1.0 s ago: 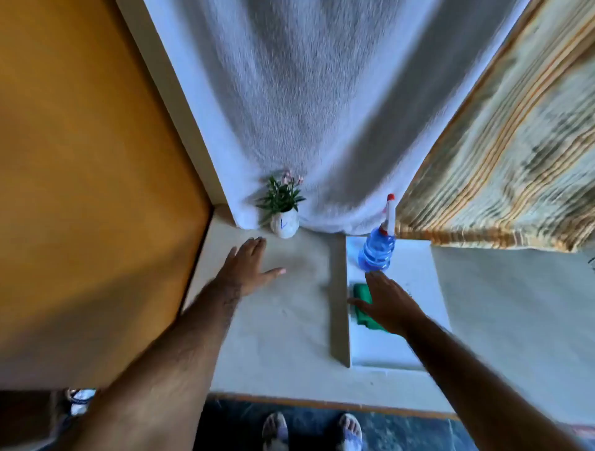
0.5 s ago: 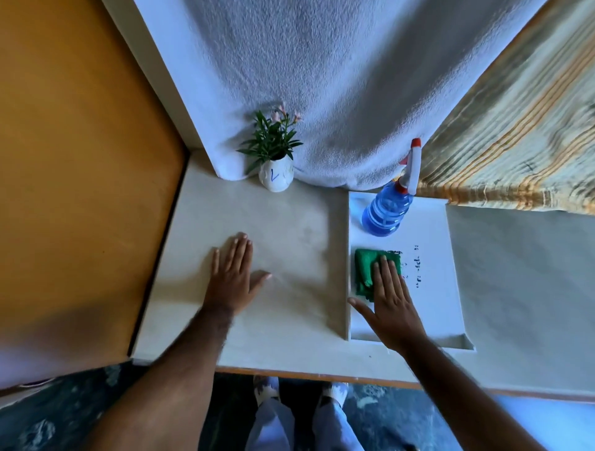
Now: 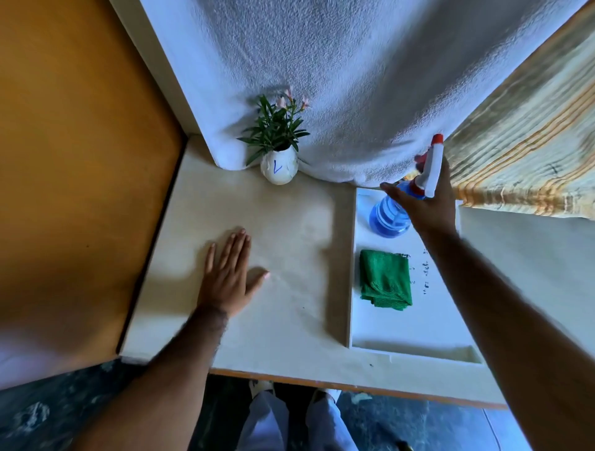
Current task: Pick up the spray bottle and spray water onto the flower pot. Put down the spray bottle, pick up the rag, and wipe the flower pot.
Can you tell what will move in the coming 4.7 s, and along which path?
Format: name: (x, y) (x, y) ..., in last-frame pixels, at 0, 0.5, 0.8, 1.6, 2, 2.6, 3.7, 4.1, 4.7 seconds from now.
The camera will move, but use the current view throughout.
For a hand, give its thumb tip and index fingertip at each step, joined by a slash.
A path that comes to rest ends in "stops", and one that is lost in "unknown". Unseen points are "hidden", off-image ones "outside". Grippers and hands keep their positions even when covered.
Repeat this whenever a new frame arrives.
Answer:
blue spray bottle: (402, 201) (371, 195) (313, 239) (308, 242) (319, 228) (417, 196) (409, 202) stops
green folded rag: (385, 278) (385, 278) (385, 278) (385, 278) (385, 278) (385, 278) (379, 273) (381, 264) (253, 182)
right hand: (385, 187)/(432, 141) (360, 167)/(364, 145) (290, 205)/(286, 197) (274, 198)/(285, 206) (304, 189)/(301, 184) (425, 159)/(433, 150) (379, 302)/(385, 263) (397, 292)/(389, 260) (271, 187)/(259, 177)

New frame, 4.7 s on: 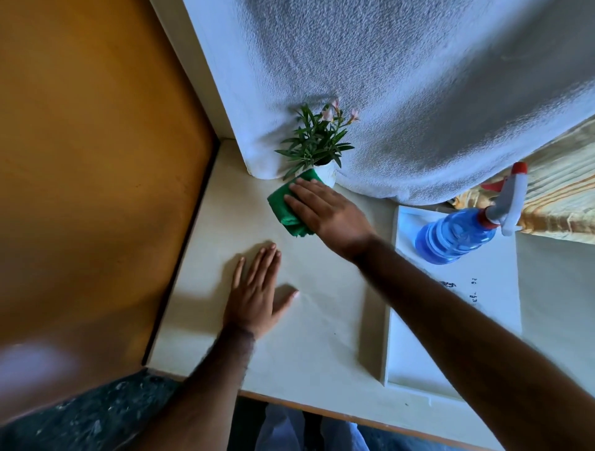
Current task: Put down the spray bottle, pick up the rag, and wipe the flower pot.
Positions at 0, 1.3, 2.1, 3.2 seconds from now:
green folded rag: (292, 203) (307, 196) (310, 218) (434, 316)
right hand: (309, 206)/(296, 194) (322, 200)/(308, 192) (330, 222)/(306, 208) (426, 335)/(435, 299)

